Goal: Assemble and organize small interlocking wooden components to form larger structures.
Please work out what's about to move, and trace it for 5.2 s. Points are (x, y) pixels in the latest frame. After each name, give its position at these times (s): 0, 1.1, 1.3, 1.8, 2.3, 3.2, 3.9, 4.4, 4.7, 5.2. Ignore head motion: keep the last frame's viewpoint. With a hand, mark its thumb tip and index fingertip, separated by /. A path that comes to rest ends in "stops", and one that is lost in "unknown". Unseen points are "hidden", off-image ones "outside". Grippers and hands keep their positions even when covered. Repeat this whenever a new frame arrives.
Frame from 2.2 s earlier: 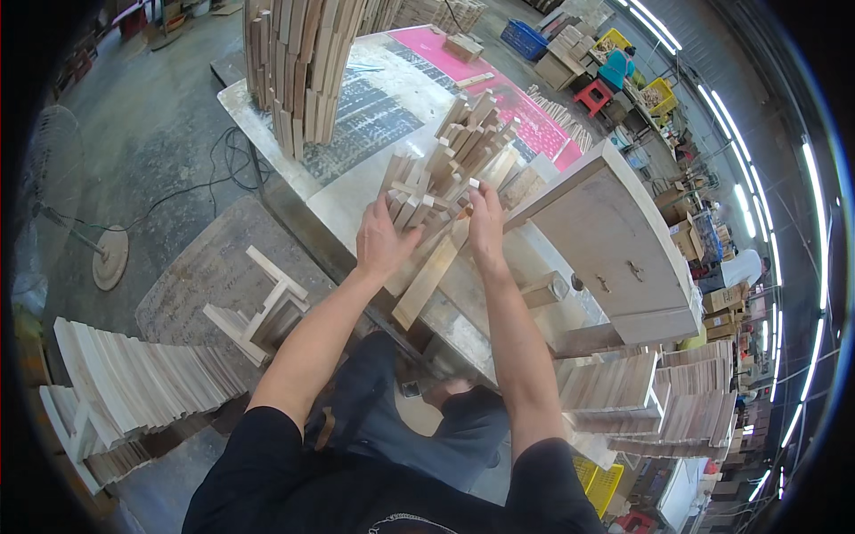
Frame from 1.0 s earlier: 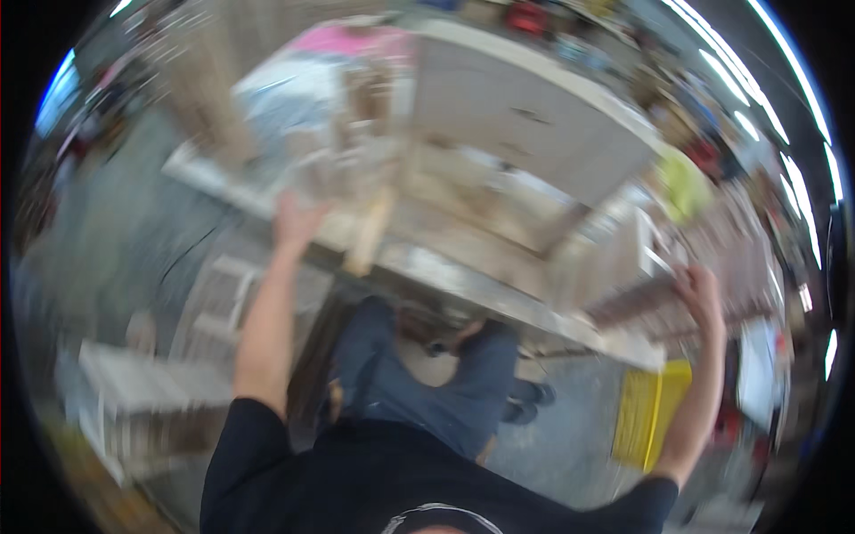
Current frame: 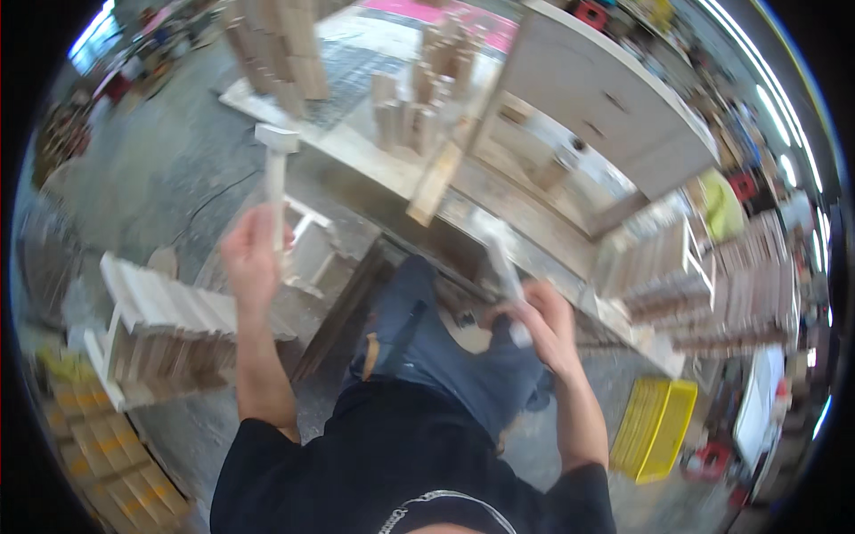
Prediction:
H-shaped wooden piece: (274, 194) (507, 287) (504, 287) (503, 276) (542, 209) (553, 155) (560, 159) (524, 197) (478, 230) (426, 70)
H-shaped wooden piece: (501, 271) (518, 281) (513, 282) (509, 272) (542, 208) (572, 179) (573, 172) (531, 188) (487, 232) (436, 80)
left hand: (265, 211)/(286, 214) (430, 232)/(449, 279) (439, 236)/(453, 284) (459, 233)/(462, 278) (500, 229)/(498, 217) (542, 165)/(533, 158) (547, 166)/(538, 159) (500, 199)/(490, 189) (449, 221)/(456, 231) (395, 151)/(358, 123)
right hand: (519, 303)/(517, 304) (513, 308)/(502, 312) (511, 309)/(502, 310) (517, 298)/(503, 299) (543, 243)/(535, 233) (566, 196)/(578, 204) (563, 324)/(570, 320) (548, 356)/(554, 344) (552, 264)/(558, 226) (465, 48)/(476, 48)

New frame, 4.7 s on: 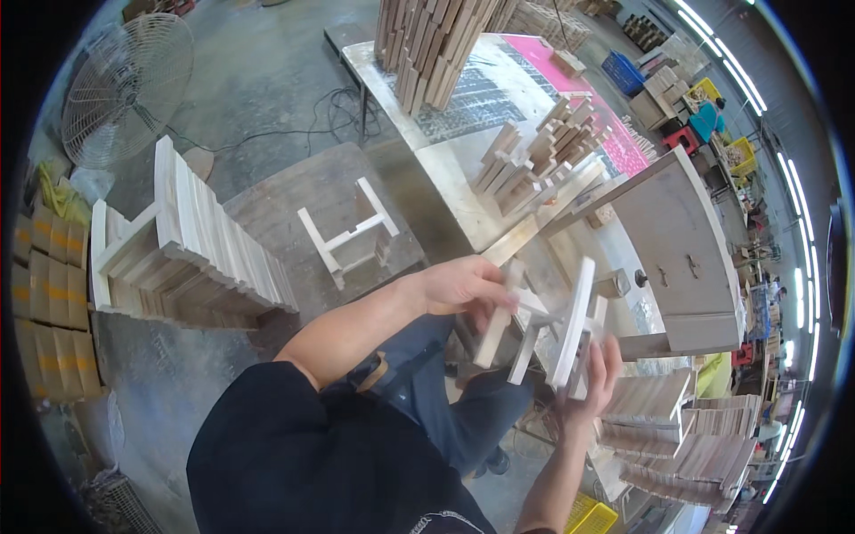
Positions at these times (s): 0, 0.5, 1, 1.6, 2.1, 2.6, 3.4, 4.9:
H-shaped wooden piece: (537, 318) (553, 152) (539, 141) (540, 141) hidden hidden hidden hidden
H-shaped wooden piece: (545, 324) (551, 159) (542, 147) (541, 147) hidden hidden hidden hidden
left hand: (512, 296)/(511, 305) (483, 200)/(461, 156) (502, 194)/(484, 162) (499, 192)/(484, 160) (507, 213)/(478, 159) (516, 198)/(481, 160) (504, 202)/(477, 163) (490, 202)/(473, 169)
right hand: (571, 366)/(596, 340) (591, 146)/(597, 149) (576, 132)/(587, 140) (574, 135)/(581, 144) (562, 154)/(558, 167) (563, 156)/(562, 169) (552, 170)/(548, 169) (497, 206)/(534, 185)

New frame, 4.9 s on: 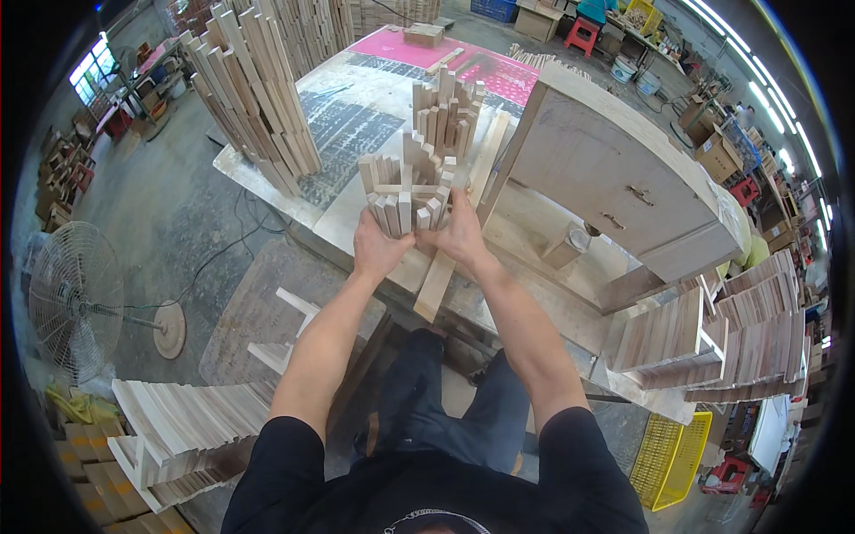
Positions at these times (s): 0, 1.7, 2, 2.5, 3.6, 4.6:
nested bundle of wooden cross frames: (407, 191) (359, 176) (386, 192) (405, 189) (445, 269) (502, 369)
left hand: (412, 232)/(378, 208) (374, 215)/(340, 203) (403, 231)/(363, 217) (400, 247)/(384, 226) (374, 182)/(357, 171) (457, 147)/(422, 131)
right hand: (418, 234)/(446, 187) (424, 262)/(432, 237) (396, 256)/(406, 231) (402, 244)/(436, 207) (432, 322)/(481, 273) (487, 419)/(543, 373)

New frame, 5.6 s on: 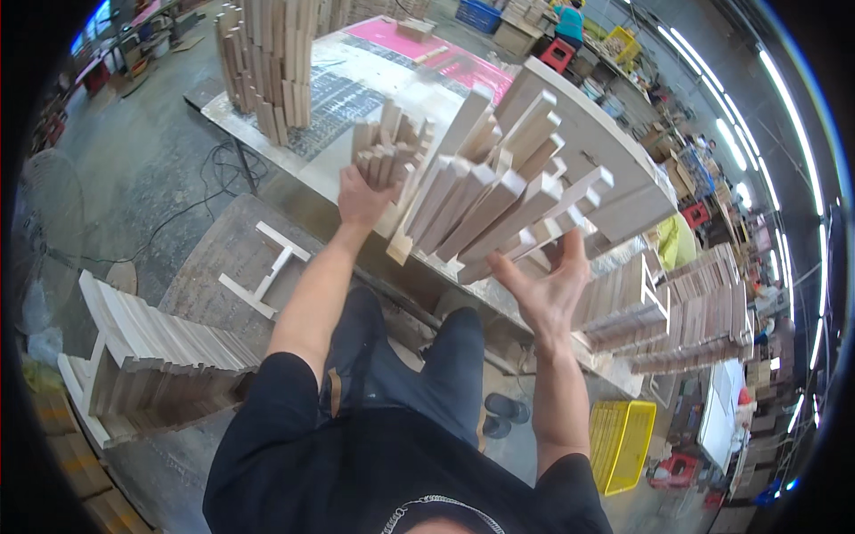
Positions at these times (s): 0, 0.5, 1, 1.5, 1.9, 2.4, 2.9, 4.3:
nested bundle of wooden cross frames: (501, 194) (506, 267) (515, 250) (516, 265) (502, 261) (456, 238) (435, 153) (396, 77)
nested bundle of wooden cross frames: (389, 150) (387, 151) (388, 150) (388, 150) (388, 150) (388, 150) hidden (380, 165)
left hand: (399, 185)/(361, 170) (380, 195)/(337, 174) (432, 337)/(436, 326) (487, 322)/(460, 267) (475, 320)/(441, 261) (430, 304)/(397, 248) (398, 228)/(368, 168) (372, 102)/(368, 73)
right hand: (495, 252)/(544, 215) (489, 326)/(538, 297) (494, 306)/(544, 280) (497, 310)/(538, 289) (487, 315)/(529, 278) (448, 299)/(494, 257) (425, 226)/(487, 178) (390, 194)/(418, 158)

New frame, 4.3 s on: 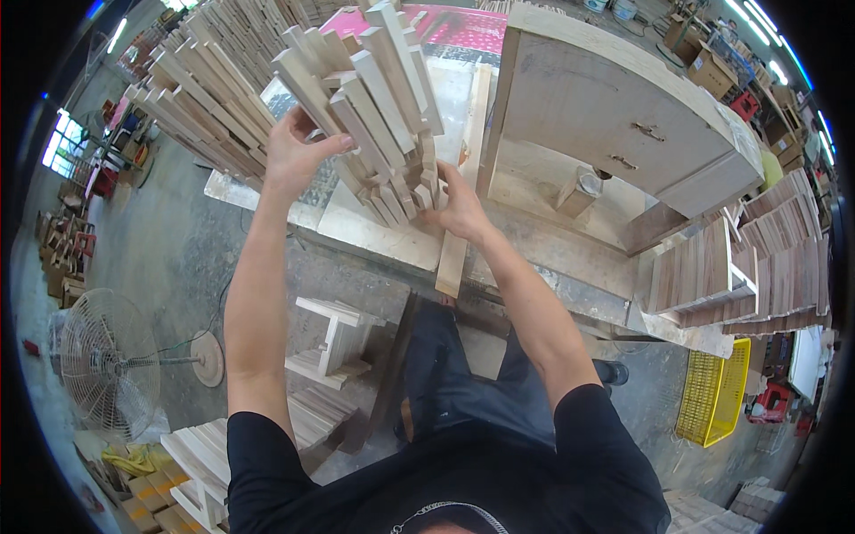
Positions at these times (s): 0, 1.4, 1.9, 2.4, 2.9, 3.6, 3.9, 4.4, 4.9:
nested bundle of wooden cross frames: (361, 93) (366, 91) (368, 101) (374, 101) (383, 115) (353, 130) (345, 131) (392, 120) (393, 110)
nested bundle of wooden cross frames: (398, 187) (406, 188) (405, 194) (411, 189) (412, 191) (397, 200) (397, 202) (408, 203) (405, 195)
left hand: (347, 138)/(329, 103) (334, 146)/(319, 98) (333, 160)/(325, 104) (340, 166)/(333, 103) (344, 175)/(344, 110) (319, 182)/(319, 134) (318, 186)/(310, 140) (343, 174)/(343, 117) (356, 167)/(362, 103)
right hand: (421, 216)/(437, 160) (428, 212)/(433, 160) (428, 210)/(430, 162) (433, 210)/(434, 163) (434, 209)/(435, 162) (422, 213)/(426, 162) (422, 217)/(428, 167) (429, 211)/(429, 165) (441, 208)/(436, 175)

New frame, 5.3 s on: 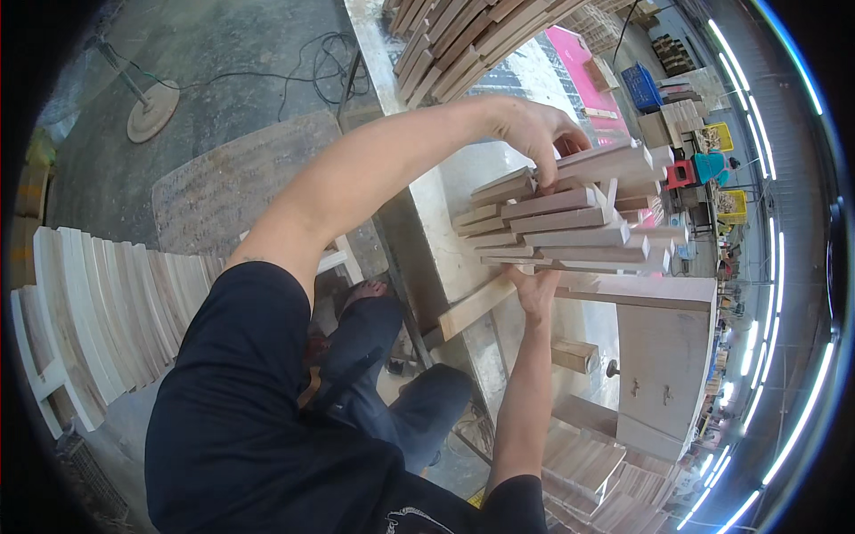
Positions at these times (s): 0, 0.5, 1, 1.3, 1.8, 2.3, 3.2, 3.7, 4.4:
nested bundle of wooden cross frames: (594, 207) (596, 209) (592, 200) (588, 190) (515, 146) (514, 145) (587, 186) (584, 182) (543, 145)
left hand: (543, 189)/(586, 162) (540, 193)/(585, 164) (529, 182)/(577, 153) (521, 178)/(563, 151) (474, 127)/(502, 100) (480, 133)/(509, 124) (520, 178)/(563, 153) (508, 174)/(550, 158) (496, 161)/(517, 123)
right hand: (504, 262)/(530, 235) (504, 265)/(532, 235) (499, 264)/(520, 240) (494, 260)/(528, 231) (487, 256)/(525, 226) (488, 257)/(527, 227) (497, 261)/(518, 235) (494, 258)/(523, 224) (483, 250)/(526, 217)

